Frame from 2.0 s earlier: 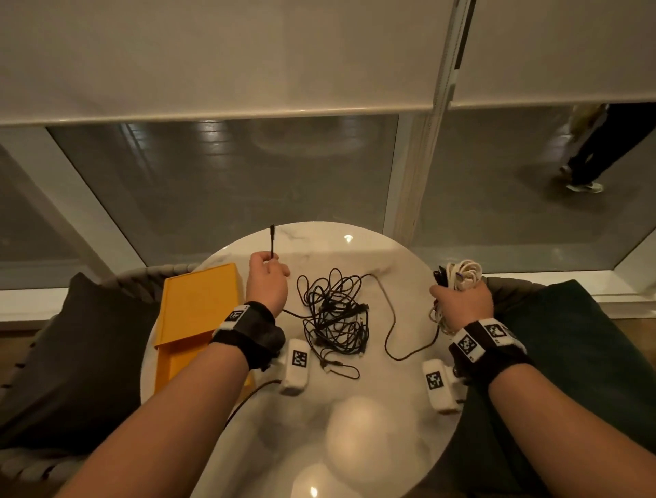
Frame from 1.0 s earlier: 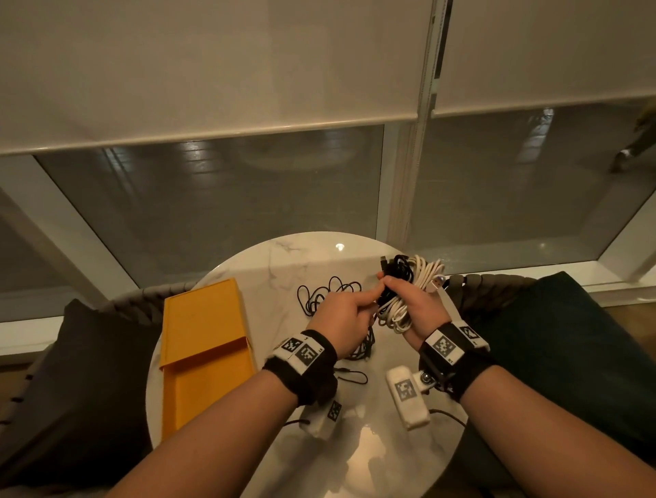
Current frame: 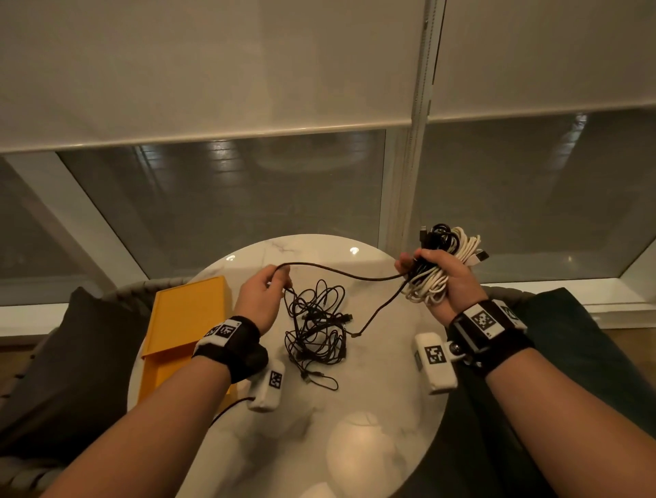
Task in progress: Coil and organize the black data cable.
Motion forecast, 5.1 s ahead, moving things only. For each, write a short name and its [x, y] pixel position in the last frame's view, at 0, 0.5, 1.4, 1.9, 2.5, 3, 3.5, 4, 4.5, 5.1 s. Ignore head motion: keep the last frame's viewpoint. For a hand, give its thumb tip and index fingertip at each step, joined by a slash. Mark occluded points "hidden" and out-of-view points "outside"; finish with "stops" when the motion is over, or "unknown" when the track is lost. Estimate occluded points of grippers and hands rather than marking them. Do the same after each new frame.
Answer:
bundle of coiled white and black cables: [440, 261] [428, 271] [437, 300] [431, 319] [362, 290] [350, 287] [355, 290] [393, 280] [410, 281] [359, 292]
thicker black data cable: [343, 275] [335, 294] [305, 296] [320, 316] [335, 312] [324, 314] [321, 316] [332, 293] [344, 288] [320, 314]
left hand: [282, 264]/[292, 280] [273, 249]/[284, 254] [208, 266]/[213, 270] [224, 256]/[227, 257] [328, 272]/[347, 280] [320, 287]/[333, 275] [322, 296]/[324, 269] [298, 302]/[300, 310] [295, 267]/[291, 286] [300, 261]/[318, 259]
right hand: [421, 251]/[418, 252] [409, 260]/[406, 264] [413, 296]/[417, 300] [408, 318]/[419, 310] [333, 291]/[335, 275] [324, 278]/[327, 270] [333, 276]/[334, 275] [378, 258]/[379, 261] [390, 265]/[393, 270] [333, 290]/[336, 278]

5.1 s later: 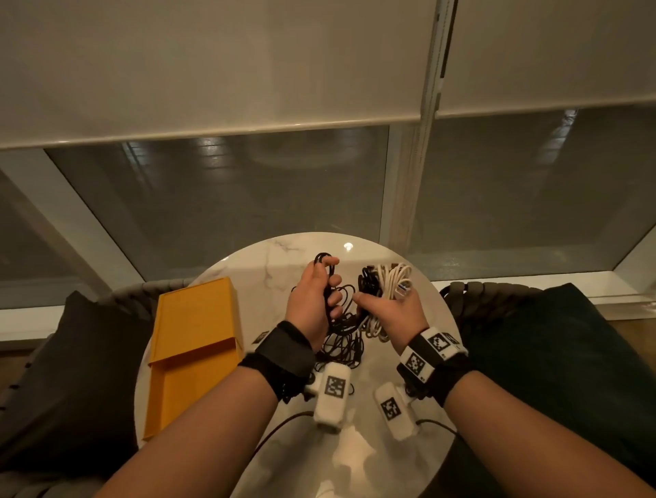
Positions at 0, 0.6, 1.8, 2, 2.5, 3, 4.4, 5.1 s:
bundle of coiled white and black cables: [384, 295] [354, 306] [396, 318] [391, 318] [383, 319] [387, 327] [381, 352] [373, 330]
thicker black data cable: [343, 318] [335, 301] [366, 306] [361, 309] [357, 308] [357, 322] hidden hidden
left hand: [321, 263]/[339, 260] [326, 285]/[344, 274] [396, 357]/[387, 329] [397, 351]/[386, 327] [388, 356]/[385, 337] [355, 357]/[352, 348] [291, 337]/[297, 334] [322, 345]/[335, 354]
right hand: [357, 293]/[359, 281] [321, 307]/[328, 284] [369, 320]/[365, 308] [367, 320]/[362, 310] [356, 327]/[346, 304] [365, 322]/[366, 318] [361, 350]/[362, 351] [351, 324]/[348, 324]

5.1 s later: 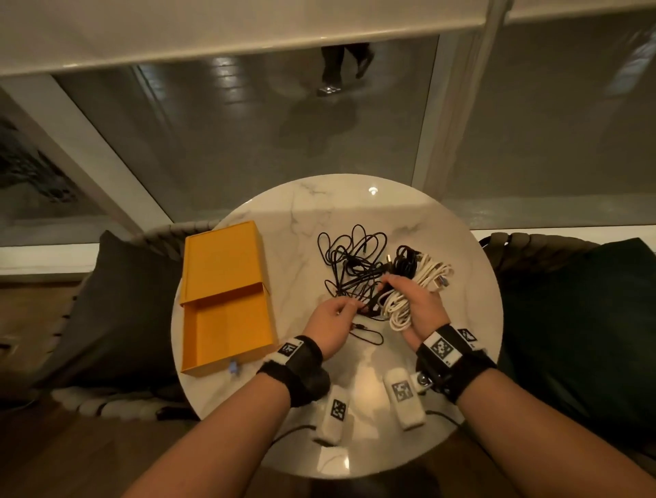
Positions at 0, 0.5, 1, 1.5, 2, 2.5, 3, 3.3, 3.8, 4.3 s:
bundle of coiled white and black cables: [412, 284] [495, 238] [439, 287] [450, 251] [485, 251] [448, 294] [436, 295] [426, 296] [392, 279] [406, 271]
thin black data cable: [366, 320] [392, 309] [386, 333] [392, 337] [394, 310] [377, 320] [375, 327] [372, 328] [368, 329] [366, 312]
left hand: [354, 297]/[368, 306] [362, 328]/[367, 345] [379, 292]/[387, 308] [380, 317]/[376, 332] [341, 319]/[345, 311] [338, 352]/[337, 336] [331, 355]/[340, 356] [342, 334]/[346, 334] [356, 278]/[358, 300] [359, 264]/[360, 268]
right hand: [388, 277]/[384, 277] [468, 226]/[461, 230] [407, 296]/[410, 281] [417, 254]/[420, 243] [451, 247]/[460, 241] [420, 293]/[431, 286] [411, 300]/[417, 293] [402, 303]/[404, 293] [370, 302]/[369, 280] [376, 282]/[376, 266]

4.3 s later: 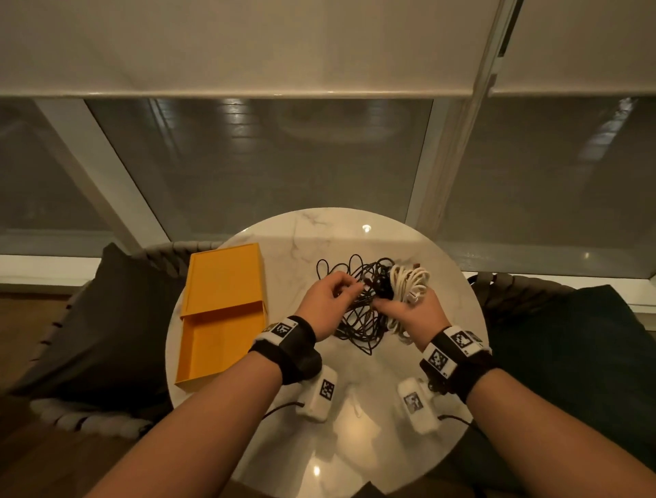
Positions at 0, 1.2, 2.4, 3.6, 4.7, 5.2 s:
bundle of coiled white and black cables: [402, 293] [488, 310] [414, 277] [458, 255] [429, 279] [414, 272]
thin black data cable: [364, 329] [365, 262] [390, 291] [386, 268] [380, 283] [367, 266]
left hand: [360, 284]/[360, 288] [261, 210]/[275, 213] [385, 264]/[395, 242] [350, 284]/[355, 284] [362, 247]/[370, 228] [360, 254]/[360, 245]
right hand: [374, 301]/[375, 286] [466, 312]/[480, 309] [387, 279]/[387, 262] [436, 238]/[436, 237] [406, 281]/[407, 272] [387, 267]/[385, 255]

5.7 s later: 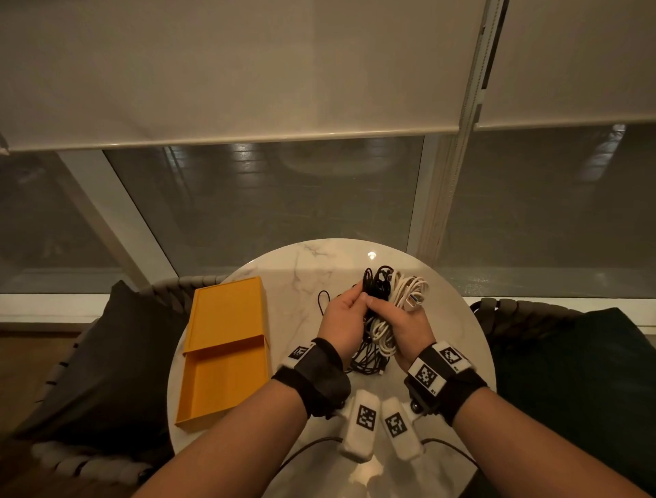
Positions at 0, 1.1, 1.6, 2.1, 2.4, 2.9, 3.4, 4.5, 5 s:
bundle of coiled white and black cables: [395, 305] [399, 336] [386, 336] [409, 355] [415, 373] [439, 367] [416, 341] [403, 369] [397, 351]
thin black data cable: [369, 294] [380, 341] [368, 343] hidden hidden hidden hidden hidden hidden
thin black data cable: hidden hidden hidden [350, 343] [351, 346] [373, 346] [379, 346] [367, 340] [372, 339]
left hand: [363, 296]/[381, 282] [372, 325]/[374, 340] [362, 324]/[368, 318] [343, 346]/[338, 325] [342, 352]/[333, 327] [376, 345]/[376, 346] [370, 364]/[390, 364] [344, 329]/[350, 314] [367, 336]/[377, 313]
right hand: [370, 299]/[368, 285] [376, 348]/[367, 329] [365, 347]/[359, 330] [390, 348]/[390, 343] [394, 363]/[398, 355] [418, 359]/[418, 353] [394, 340]/[387, 336] [382, 370]/[387, 355] [371, 351]/[374, 329]

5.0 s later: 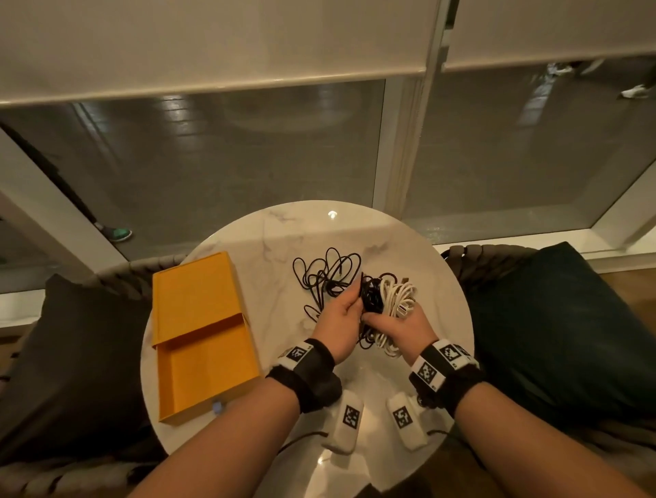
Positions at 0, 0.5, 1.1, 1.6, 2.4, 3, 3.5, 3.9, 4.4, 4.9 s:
bundle of coiled white and black cables: [390, 312] [403, 296] [484, 221] [466, 257] [431, 305] [479, 299] [472, 298] [440, 288] [419, 279] [422, 283]
thin black data cable: [363, 304] [376, 296] [405, 273] [383, 298] [381, 345] [387, 300] [380, 337] [375, 331] [389, 293] [392, 296]
left hand: [357, 301]/[364, 277] [379, 290]/[365, 264] [376, 313]/[383, 327] [334, 294]/[345, 303] [348, 277]/[361, 288] [300, 245]/[313, 239] [297, 243]/[304, 247] [327, 263]/[343, 245] [393, 280]/[390, 246] [393, 277]/[373, 241]
right hand: [363, 316]/[365, 294] [381, 296]/[376, 281] [468, 211]/[467, 209] [450, 248]/[442, 247] [411, 312]/[415, 296] [461, 304]/[470, 299] [450, 299]/[457, 294] [417, 289]/[414, 283] [394, 281]/[387, 263] [396, 283]/[387, 271]

